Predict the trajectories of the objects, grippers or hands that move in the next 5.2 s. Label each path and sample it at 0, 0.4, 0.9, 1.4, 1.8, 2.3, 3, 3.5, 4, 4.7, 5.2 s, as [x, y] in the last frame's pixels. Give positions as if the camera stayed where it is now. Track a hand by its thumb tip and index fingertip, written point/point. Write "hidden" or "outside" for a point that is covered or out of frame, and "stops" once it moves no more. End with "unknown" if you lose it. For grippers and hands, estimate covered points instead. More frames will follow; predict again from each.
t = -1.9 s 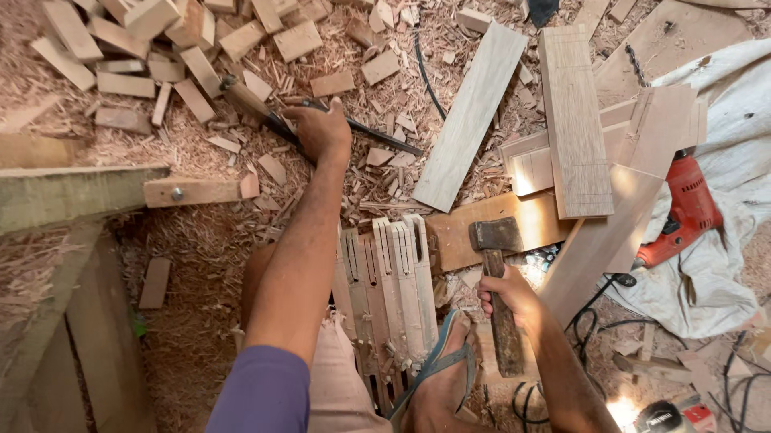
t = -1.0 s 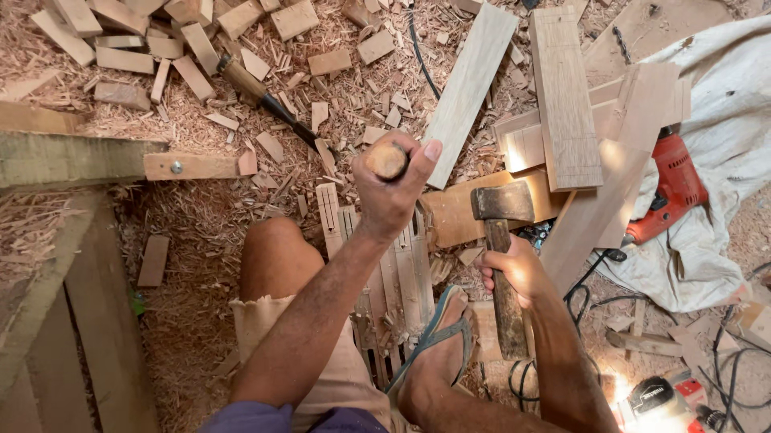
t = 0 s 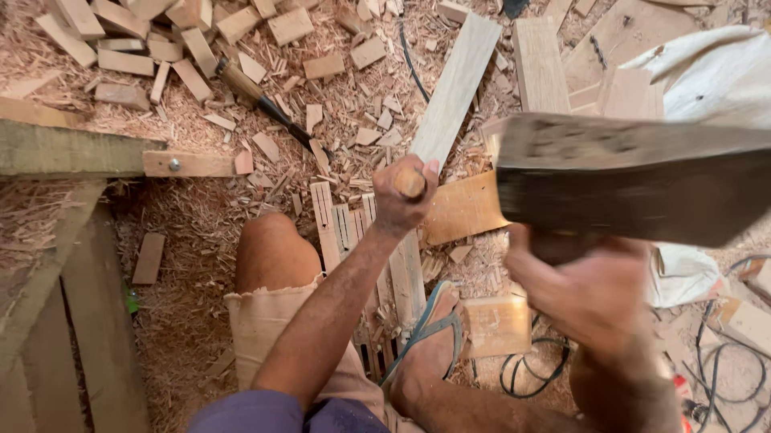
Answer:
wooden-handled chisel: [410, 185] [406, 149] [396, 141] [396, 144] [397, 149] [399, 155] [405, 152] [395, 159] [395, 162] [381, 142] [368, 177]
hatchet with wooden handle: [578, 235] [528, 172] [481, 103] [466, 66] [464, 74] [447, 86] [490, 87] [485, 100] [480, 149] [487, 257] [488, 256]
left hand: [435, 162]/[430, 174] [430, 139]/[430, 144] [420, 111]/[412, 113] [413, 102]/[408, 118] [411, 106]/[407, 121] [413, 119]/[416, 130] [425, 124]/[423, 136] [415, 126]/[413, 140] [414, 133]/[413, 143] [408, 133]/[408, 153] [398, 147]/[395, 174]
right hand: [515, 235]/[508, 215] [477, 199]/[503, 193] [462, 140]/[476, 106] [427, 88]/[445, 83] [422, 86]/[435, 80] [420, 102]/[436, 92] [451, 103]/[462, 98] [453, 101]/[454, 79] [465, 171]/[466, 165] [469, 267]/[472, 267] [471, 266]/[477, 264]

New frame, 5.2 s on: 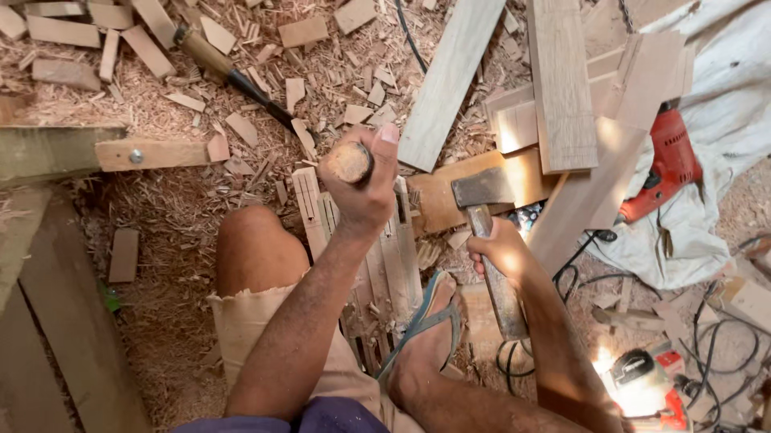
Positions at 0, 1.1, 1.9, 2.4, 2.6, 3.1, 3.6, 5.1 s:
wooden-handled chisel: [354, 166] [404, 150] [405, 173] [398, 150] [395, 151] [388, 127] [390, 129] [395, 160]
hatchet with wooden handle: [489, 238] [602, 217] [495, 211] [442, 144] [468, 120] [477, 33] [463, 31] [438, 111]
left hand: [388, 130]/[386, 162] [429, 124]/[425, 147] [439, 137]/[425, 155] [426, 112]/[425, 105] [423, 93]/[411, 89] [405, 71]/[400, 89] [403, 79]/[404, 97] [406, 102]/[405, 115]
right hand: [471, 248]/[477, 246] [541, 246]/[550, 253] [470, 219]/[485, 204] [444, 174]/[452, 135] [459, 153]/[472, 116] [435, 64]/[451, 46] [423, 67]/[444, 70] [425, 131]/[432, 127]

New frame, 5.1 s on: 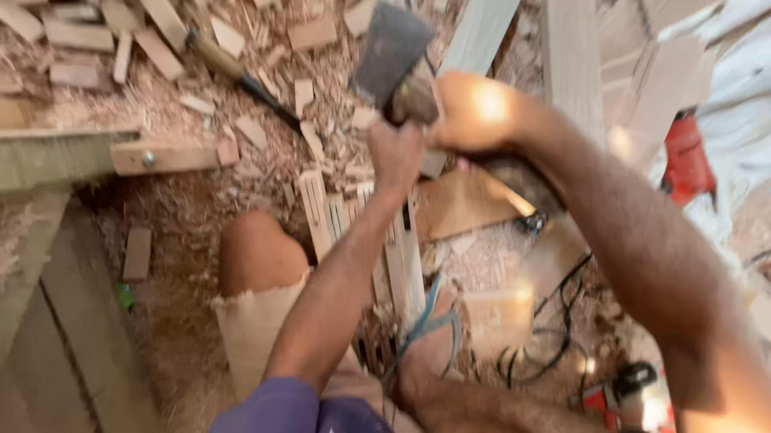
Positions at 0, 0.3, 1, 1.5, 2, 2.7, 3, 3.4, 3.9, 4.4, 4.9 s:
wooden-handled chisel: [402, 162] [393, 135] [386, 117] [375, 169] [398, 135] [395, 145] [407, 147] [340, 186] [369, 187] [396, 174] [419, 141]
hatchet with wooden handle: [446, 120] [492, 141] [495, 239] [499, 236] [487, 81] [501, 133] [509, 221] [491, 250] [491, 252] [494, 249] [487, 163]
left hand: [414, 104]/[414, 117] [412, 93]/[412, 113] [413, 106]/[412, 128] [415, 139]/[417, 156] [415, 83]/[416, 100] [418, 116]/[417, 129] [420, 121]/[415, 143] [381, 154]/[381, 178] [398, 165]/[401, 183] [426, 144]/[425, 167] [449, 117]/[445, 128]
right hand: [431, 140]/[439, 136] [473, 172]/[475, 164] [475, 262]/[476, 257] [476, 238]/[481, 232] [450, 103]/[471, 101] [481, 155]/[484, 153] [488, 234]/[489, 235] [474, 264]/[471, 252] [470, 263]/[474, 257] [470, 258]/[476, 253] [480, 192]/[493, 182]

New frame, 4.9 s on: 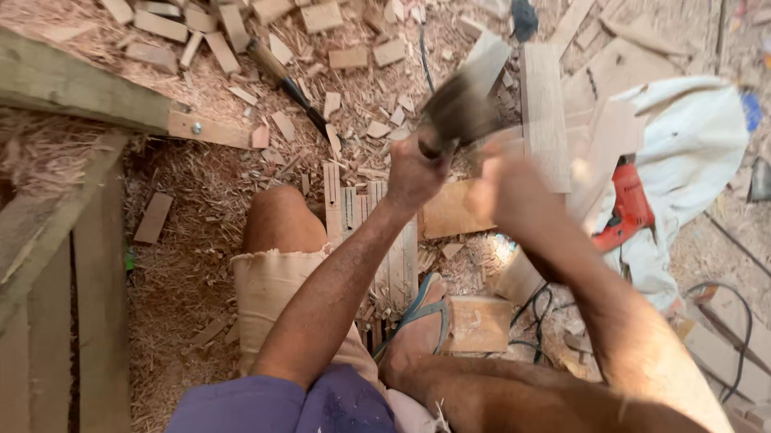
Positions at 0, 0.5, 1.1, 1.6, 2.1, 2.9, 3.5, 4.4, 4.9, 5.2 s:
wooden-handled chisel: [426, 152] [424, 147] [428, 162] [424, 159] [422, 173] [378, 156] [397, 166] [424, 161] [428, 169] [394, 139]
hatchet with wooden handle: [488, 150] [470, 153] [506, 152] [513, 151] [490, 192] [491, 295] [488, 289] [681, 168] [658, 165] [518, 175]
left hand: [453, 134]/[448, 144] [445, 143]/[445, 145] [452, 148]/[438, 159] [457, 155]/[433, 170] [430, 120]/[421, 134] [404, 135]/[404, 155] [425, 145]/[422, 169] [443, 150]/[436, 164] [447, 160]/[439, 170] [417, 124]/[412, 142]
right hand: [482, 173]/[492, 165] [505, 137]/[527, 122] [487, 190]/[502, 171] [501, 186]/[512, 152] [476, 215]/[485, 202] [472, 315]/[475, 313] [471, 307]/[476, 303] [610, 145]/[593, 170] [540, 160]/[563, 139] [506, 211]/[519, 212]

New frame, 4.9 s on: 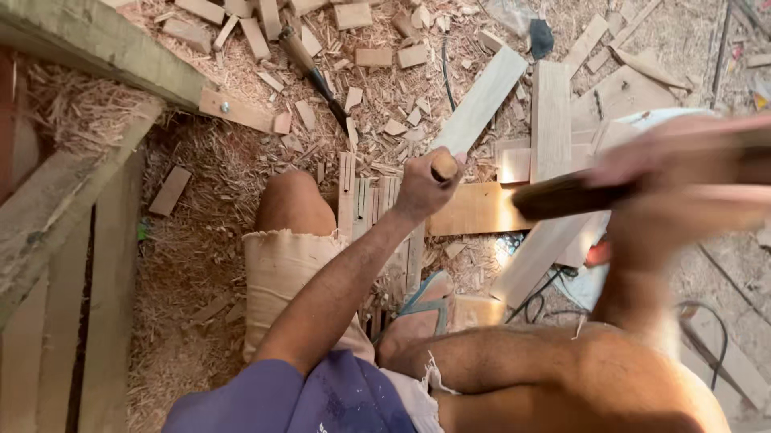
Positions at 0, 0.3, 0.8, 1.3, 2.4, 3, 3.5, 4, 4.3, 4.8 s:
wooden-handled chisel: [442, 170] [411, 139] [428, 172] [417, 145] [402, 152] [427, 166] [406, 184] [402, 194] [432, 269] [432, 264]
hatchet with wooden handle: [663, 178] [530, 181] [474, 161] [573, 90] [482, 278] [470, 285] [476, 306] [476, 304] [513, 281] [577, 346]
left hand: [461, 162]/[453, 171] [435, 127]/[428, 143] [448, 141]/[446, 144] [436, 126]/[433, 139] [423, 129]/[428, 143] [442, 154]/[441, 167] [430, 163]/[429, 174] [431, 181]/[429, 197] [451, 236]/[438, 250] [455, 247]/[442, 258]
right hand: [557, 165]/[578, 149] [516, 213]/[528, 215] [475, 189]/[481, 173] [500, 107]/[518, 116] [462, 296]/[464, 304] [456, 309]/[457, 310] [459, 323]/[461, 326] [458, 321]/[462, 321] [490, 301]/[496, 296] [502, 301]/[507, 308]

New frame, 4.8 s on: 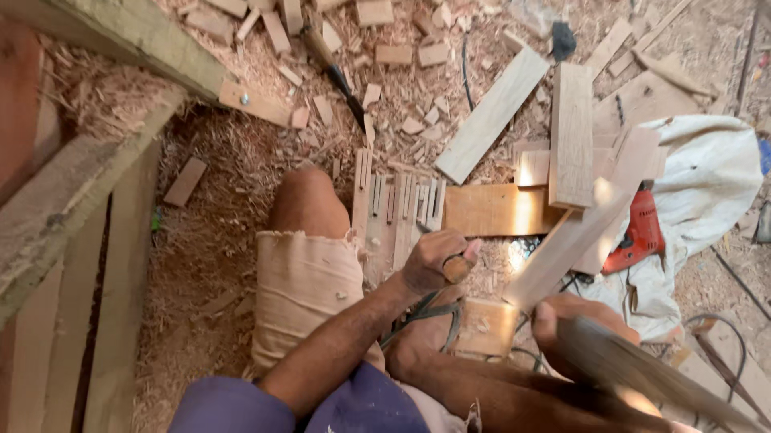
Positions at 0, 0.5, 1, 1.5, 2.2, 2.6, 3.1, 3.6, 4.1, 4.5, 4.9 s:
wooden-handled chisel: [451, 265] [444, 264] [439, 276] [445, 247] [431, 218] [462, 227] [533, 325] [428, 178] [477, 195] [461, 186] [461, 201]
hatchet with wooden handle: [602, 355] [505, 309] [516, 314] [489, 321] [476, 333] [474, 330] [474, 328] [475, 325] [596, 281] [564, 220] [547, 225]
left hand: [475, 249]/[460, 259] [484, 255]/[460, 261] [477, 275]/[446, 282] [466, 237]/[455, 255] [465, 211]/[461, 227] [487, 232]/[473, 246] [548, 286]/[528, 289] [466, 169]/[451, 190] [500, 187]/[486, 197] [493, 181]/[481, 188] [484, 194]/[476, 195]
right hand: [524, 305]/[528, 312] [504, 303]/[509, 292] [493, 315]/[497, 315] [469, 326]/[471, 325] [456, 339]/[457, 341] [457, 336]/[459, 339] [455, 336]/[455, 339] [458, 328]/[458, 331] [552, 286]/[554, 289] [536, 234]/[554, 232] [531, 243]/[546, 241]

